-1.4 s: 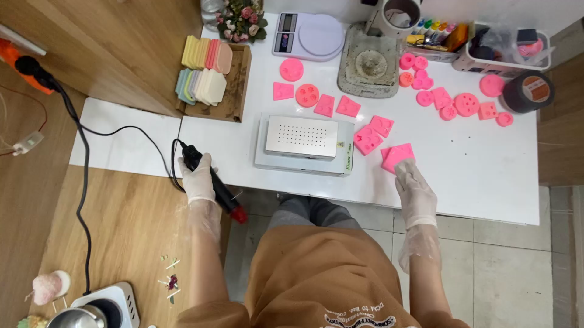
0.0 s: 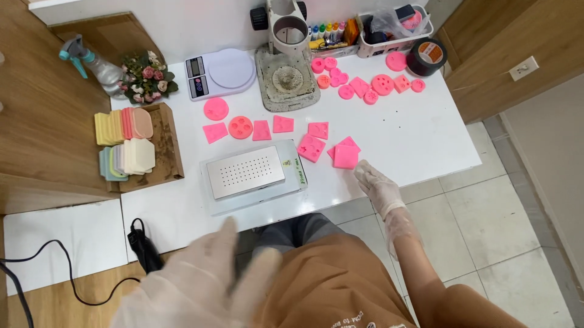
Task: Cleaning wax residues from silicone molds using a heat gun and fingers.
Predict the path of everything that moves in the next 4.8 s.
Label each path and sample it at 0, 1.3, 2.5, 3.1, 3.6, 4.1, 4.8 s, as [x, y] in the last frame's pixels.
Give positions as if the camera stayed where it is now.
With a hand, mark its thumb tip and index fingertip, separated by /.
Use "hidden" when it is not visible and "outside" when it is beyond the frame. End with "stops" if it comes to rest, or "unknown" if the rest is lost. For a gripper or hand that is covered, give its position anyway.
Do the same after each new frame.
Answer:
square pink silicone mold: [346, 157] [333, 148] [280, 180] [255, 194] [255, 194] [241, 201] [254, 195]
folded white tissue: [362, 168] [380, 172] [350, 132] [280, 142] [275, 174] [271, 217] [281, 218]
left hand: [267, 265]/[222, 225] [326, 148]/[333, 129] [244, 197]/[297, 155] [216, 210]/[265, 166] [211, 211]/[266, 166] [242, 243]/[239, 174] [266, 232]/[242, 170]
right hand: [368, 174]/[362, 164] [388, 176]/[384, 169] [357, 150]/[356, 128] [292, 165]/[264, 149] [287, 175]/[274, 154] [272, 234]/[262, 210] [280, 223]/[289, 210]

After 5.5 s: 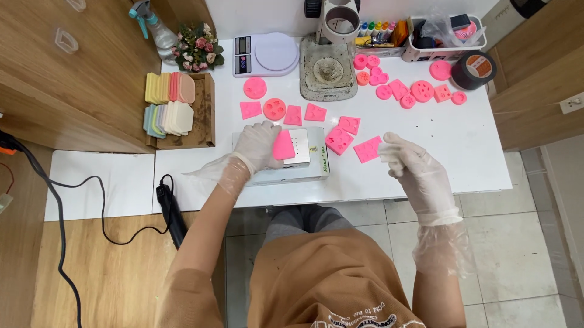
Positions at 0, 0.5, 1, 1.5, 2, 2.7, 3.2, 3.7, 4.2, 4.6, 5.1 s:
black heat gun with red nozzle: [173, 220] [173, 220] [173, 220] [173, 220] [151, 234] [150, 212] [190, 141] [200, 125] stops
square pink silicone mold: [282, 145] [269, 153] stops
folded white tissue: [388, 152] [337, 164] [336, 165] [346, 141] [270, 108] [343, 112] [358, 108] [368, 110] stops
left hand: [280, 164]/[272, 133] [294, 246]/[262, 229] [232, 270]/[215, 233] [179, 265]/[150, 277] [170, 221]/[128, 246] [159, 199]/[127, 189] [203, 131]/[150, 123] [206, 115]/[168, 104] stops
right hand: [404, 150]/[389, 140] [343, 165]/[337, 155] [342, 166]/[337, 159] [349, 143]/[346, 131] [273, 112]/[268, 98] [349, 116]/[349, 106] [368, 115]/[366, 104] [378, 116]/[374, 105] stops

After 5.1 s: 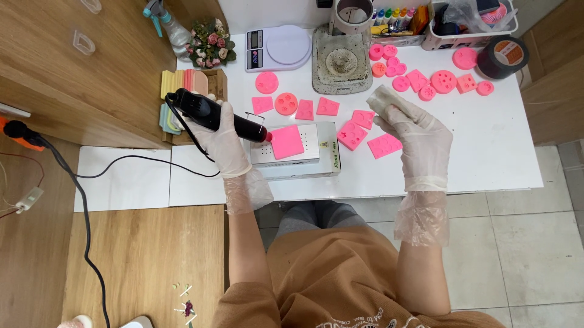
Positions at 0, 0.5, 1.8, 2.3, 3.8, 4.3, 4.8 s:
folded white tissue: [381, 99] [381, 98] [333, 121] [322, 124] [279, 132] [314, 113] [334, 133]
left hand: [227, 107]/[187, 97] [227, 106]/[189, 97] [233, 112]/[201, 102] [237, 116]/[207, 107] [238, 120]/[205, 108] [233, 117]/[204, 109] [241, 114]/[206, 101]
right hand: [390, 107]/[387, 93] [388, 106]/[386, 90] [337, 125]/[333, 113] [333, 130]/[324, 114] [291, 144]/[274, 130] [315, 120]/[312, 109] [343, 138]/[335, 127]

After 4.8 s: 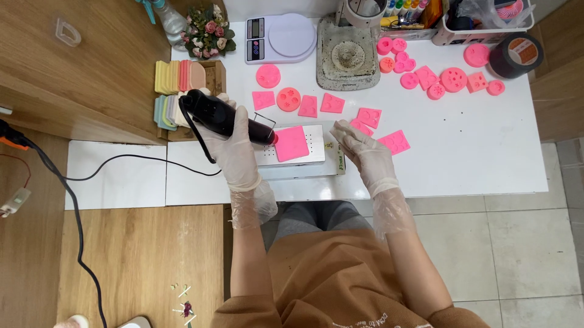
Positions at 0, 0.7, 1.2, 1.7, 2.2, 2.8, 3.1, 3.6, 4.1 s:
black heat gun with red nozzle: [230, 119] [243, 98] [252, 94] [222, 105] [196, 114] [185, 121] [187, 123] [201, 112] [216, 104]
folded white tissue: [339, 131] [340, 131] [345, 132] [321, 135] [272, 134] [263, 129] [270, 127] [276, 135] [346, 139]
left hand: [243, 111]/[204, 95] [260, 91]/[236, 74] [270, 90]/[238, 68] [238, 98]/[213, 84] [206, 104]/[181, 91] [197, 112]/[173, 105] [201, 114]/[170, 106] [212, 101]/[184, 89] [227, 97]/[199, 83]
right hand: [349, 137]/[341, 125] [350, 139]/[343, 124] [356, 140]/[349, 125] [327, 143]/[321, 128] [281, 146]/[268, 129] [277, 137]/[259, 133] [281, 132]/[269, 128] [289, 146]/[267, 135] [356, 142]/[346, 134]

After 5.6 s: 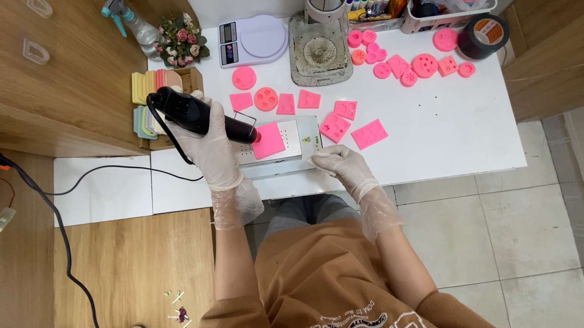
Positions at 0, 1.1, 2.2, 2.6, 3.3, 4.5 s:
black heat gun with red nozzle: [204, 117] [207, 120] [226, 89] [218, 91] [229, 89] [235, 95]
folded white tissue: [320, 160] [318, 165] [327, 157] [331, 157] [337, 166] [375, 176]
left hand: [217, 107]/[176, 94] [218, 109]/[178, 97] [239, 79]/[218, 69] [233, 80]/[207, 67] [240, 80]/[219, 68] [248, 86]/[225, 74]
right hand: [316, 159]/[320, 154] [324, 162]/[313, 162] [327, 156]/[327, 149] [332, 152]/[331, 147] [342, 171]/[337, 163] [390, 183]/[376, 165]

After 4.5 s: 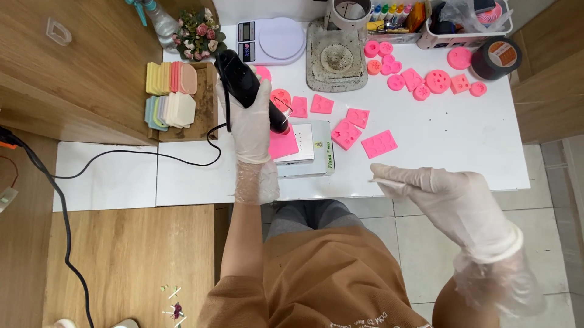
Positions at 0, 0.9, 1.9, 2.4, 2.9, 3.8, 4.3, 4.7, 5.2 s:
black heat gun with red nozzle: [251, 92] [222, 112] [212, 125] [215, 113] [224, 110] [235, 89] [247, 83] [251, 82] [235, 88]
folded white tissue: [385, 182] [297, 133] [311, 130] [318, 138] [301, 132] [367, 160] [360, 165] [358, 163] [333, 138]
left hand: [264, 84]/[243, 71] [242, 103]/[202, 81] [228, 115]/[187, 95] [230, 105]/[189, 86] [236, 101]/[198, 82] [246, 75]/[210, 58] [261, 71]/[239, 60] [264, 72]/[245, 63] [253, 81]/[225, 68]
right hand: [400, 190]/[387, 171] [300, 143]/[293, 123] [317, 141]/[307, 126] [316, 137]/[313, 141] [298, 137]/[294, 131] [364, 157]/[362, 155] [360, 161]/[360, 157] [358, 159]/[356, 155] [332, 139]/[333, 128]

